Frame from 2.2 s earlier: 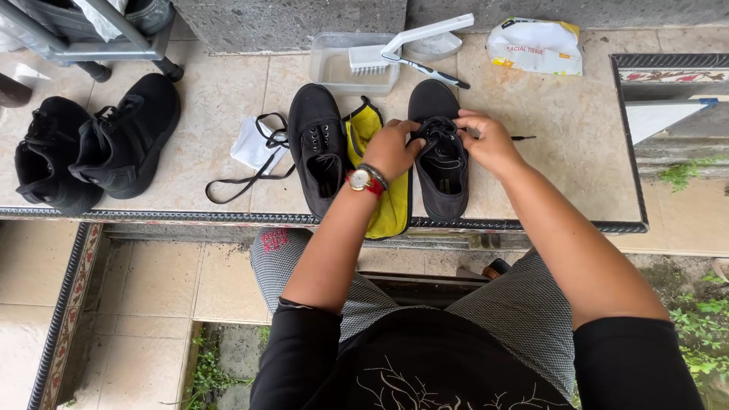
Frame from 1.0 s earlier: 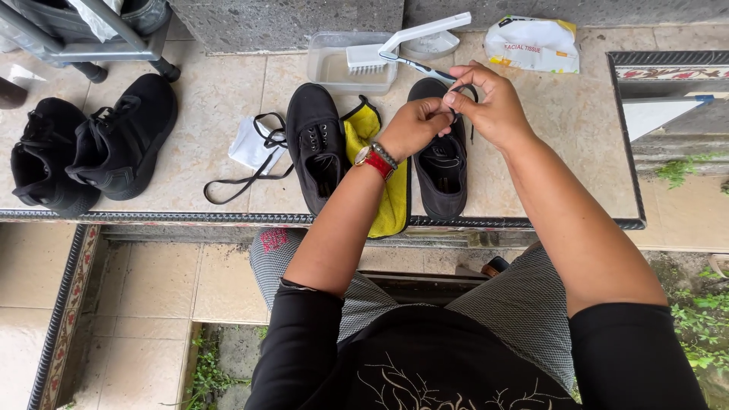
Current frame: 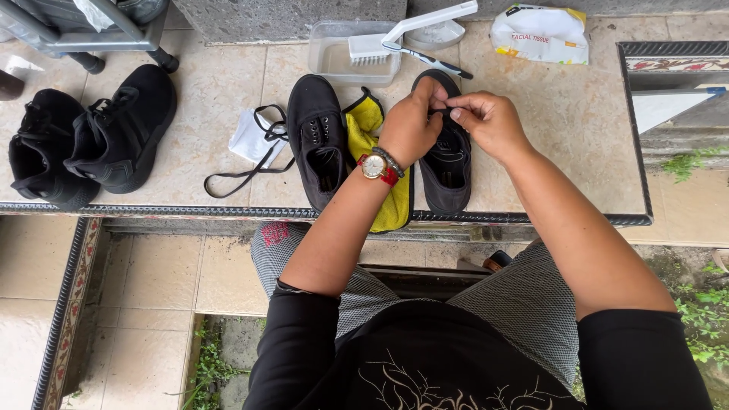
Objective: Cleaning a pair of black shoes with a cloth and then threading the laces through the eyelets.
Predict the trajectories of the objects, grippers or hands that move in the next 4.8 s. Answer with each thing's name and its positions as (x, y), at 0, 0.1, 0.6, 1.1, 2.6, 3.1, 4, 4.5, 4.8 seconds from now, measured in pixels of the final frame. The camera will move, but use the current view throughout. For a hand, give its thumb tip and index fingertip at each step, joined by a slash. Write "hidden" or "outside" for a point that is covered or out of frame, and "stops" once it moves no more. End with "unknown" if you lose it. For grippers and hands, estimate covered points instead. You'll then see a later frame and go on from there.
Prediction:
black canvas shoe: (444, 146) (444, 147) (445, 144) (444, 141) (445, 142) (445, 146) (506, 118) (516, 109) (516, 109)
yellow and grey cloth: (378, 171) (378, 171) (378, 171) (378, 171) (378, 171) (378, 171) (378, 156) (418, 164) (407, 171)
left hand: (437, 116)/(440, 98) (437, 115)/(440, 99) (447, 115)/(439, 113) (426, 123)/(420, 120) (445, 124)/(443, 122) (447, 135)/(441, 128) (403, 179)/(395, 155) (415, 153)/(415, 151) (349, 163)/(310, 142)
right hand: (453, 110)/(448, 102) (454, 114)/(448, 112) (459, 110)/(452, 108) (475, 119)/(473, 115) (460, 138)/(463, 112) (460, 155)/(458, 119) (524, 104)/(529, 98) (453, 141)/(461, 117) (459, 142)/(467, 123)

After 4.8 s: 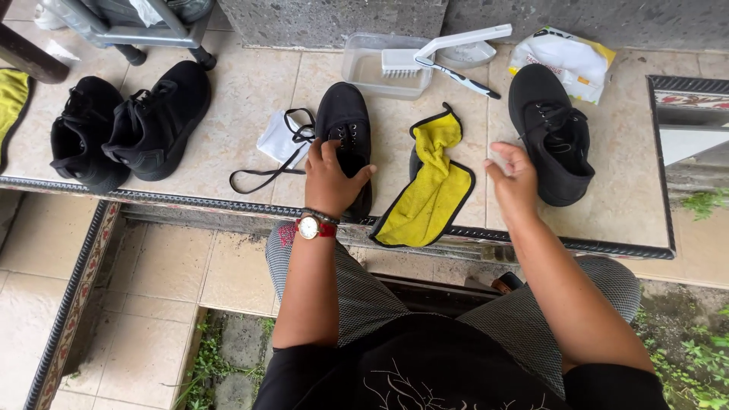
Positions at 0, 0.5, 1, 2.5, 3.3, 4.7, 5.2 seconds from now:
black canvas shoe: (346, 146) (346, 148) (425, 176) (421, 158) (418, 160) (420, 153) (425, 145)
yellow and grey cloth: (428, 184) (449, 184) (460, 165) (455, 165) (465, 156) (462, 173) (426, 214)
left hand: (374, 171)/(338, 147) (334, 156)/(336, 152) (407, 154)/(408, 153) (426, 188)/(391, 161) (427, 192)/(390, 157) (406, 151)/(418, 133) (422, 149)/(425, 140)
right hand: (483, 160)/(493, 142) (477, 159)/(479, 153) (434, 127)/(435, 119) (403, 161)/(402, 153) (441, 128)/(448, 111) (441, 173)/(432, 160) (436, 203)/(426, 184)

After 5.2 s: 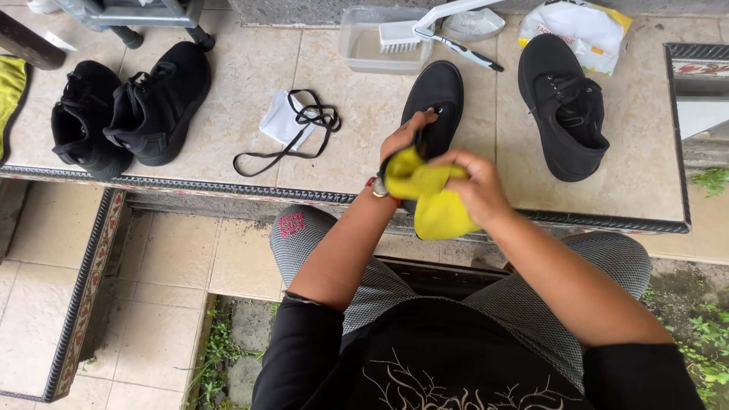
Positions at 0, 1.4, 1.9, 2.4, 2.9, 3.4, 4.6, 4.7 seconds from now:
black canvas shoe: (431, 123) (432, 144) stops
yellow and grey cloth: (433, 194) (391, 168) (354, 109) (356, 120) stops
black shoelace: (300, 130) (300, 130) (300, 130) (299, 122) (288, 111) (353, 27) (417, 87) (422, 75)
left hand: (427, 127)/(431, 118) (393, 204)/(394, 186) (372, 125)/(381, 116) (306, 137)/(300, 118) (277, 105)/(273, 108) (333, 24)/(333, 18) (394, 65)/(401, 56) (382, 53)/(389, 47)
right hand: (442, 182)/(432, 163) (450, 135)/(441, 117) (451, 136)/(442, 120) (450, 136)/(440, 121) (450, 135)/(440, 121) (447, 124)/(445, 110) (470, 102)/(471, 91) (496, 93)/(498, 80)

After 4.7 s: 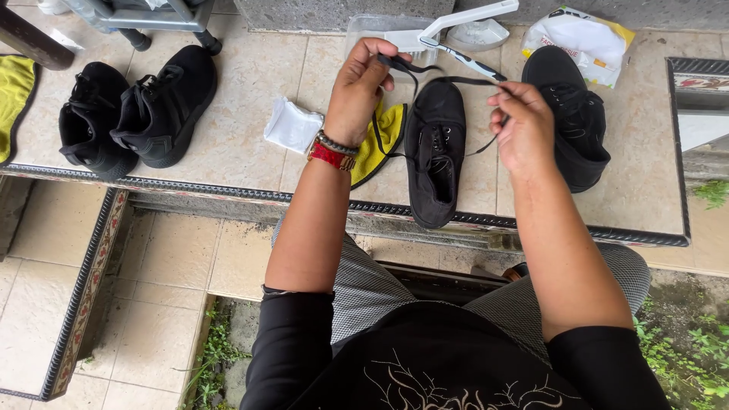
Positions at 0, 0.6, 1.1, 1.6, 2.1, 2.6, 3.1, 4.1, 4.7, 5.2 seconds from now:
black shoelace: (427, 82) (469, 97) (481, 102) (470, 112) (472, 112) (472, 112) (466, 108) (445, 114) (453, 118) (473, 109)
left hand: (387, 59)/(395, 54) (322, 48)/(337, 24) (429, 137)/(441, 117) (431, 145)/(440, 138) (430, 151)/(430, 142) (440, 141)/(435, 139) (439, 143)/(437, 140) (440, 143)/(438, 135) (440, 143)/(437, 136) (441, 150)/(433, 139)
right hand: (499, 100)/(502, 87) (593, 58)/(614, 33) (493, 101)/(508, 62) (453, 140)/(459, 126) (457, 141)/(460, 133) (460, 139)/(462, 131) (464, 127)/(460, 117) (455, 127)/(439, 115) (452, 130)/(440, 111) (439, 160)/(459, 116)

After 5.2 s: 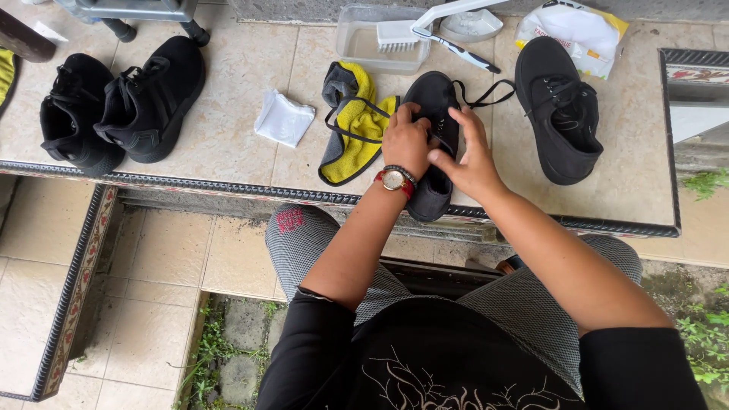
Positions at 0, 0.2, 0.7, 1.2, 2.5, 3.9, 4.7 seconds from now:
black shoelace: (465, 100) (460, 102) (439, 112) (438, 111) (450, 108) (437, 119) (438, 110)
left hand: (433, 143)/(425, 132) (432, 149)/(424, 145) (393, 139)/(397, 119) (413, 117)/(416, 100) (425, 118)/(437, 88) (415, 132)/(428, 112) (427, 159)/(424, 157)
right hand: (431, 153)/(451, 108) (449, 143)/(455, 117) (432, 148)/(433, 135) (432, 126)/(433, 128) (433, 133)/(432, 126) (438, 138)/(437, 135) (445, 151)/(440, 142)

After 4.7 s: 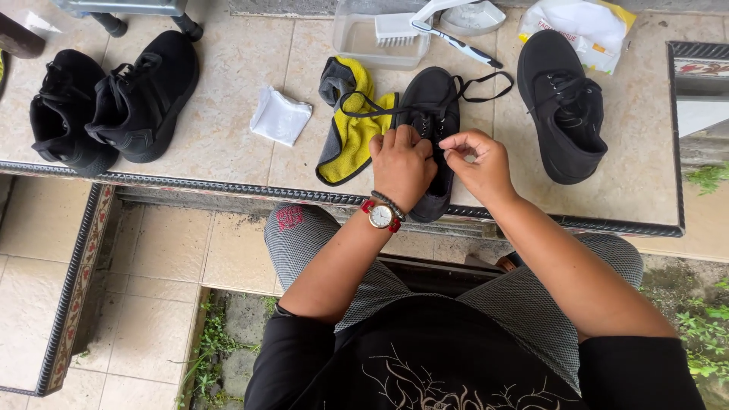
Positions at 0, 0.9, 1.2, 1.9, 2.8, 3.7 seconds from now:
black canvas shoe: (433, 141) (432, 141) (428, 142) (422, 144) (426, 128) (428, 135)
black shoelace: (439, 109) (440, 113) (442, 114) (478, 182) (440, 169) (424, 211)
left hand: (427, 160)/(424, 158) (445, 135)/(438, 139) (446, 129)/(439, 134) (532, 267)/(523, 278) (426, 152)/(412, 148) (409, 147)/(425, 136)
right hand: (446, 152)/(441, 143) (440, 152)/(451, 130) (437, 148)/(451, 132) (449, 140)/(448, 121) (431, 145)/(420, 167) (443, 212)/(428, 242)

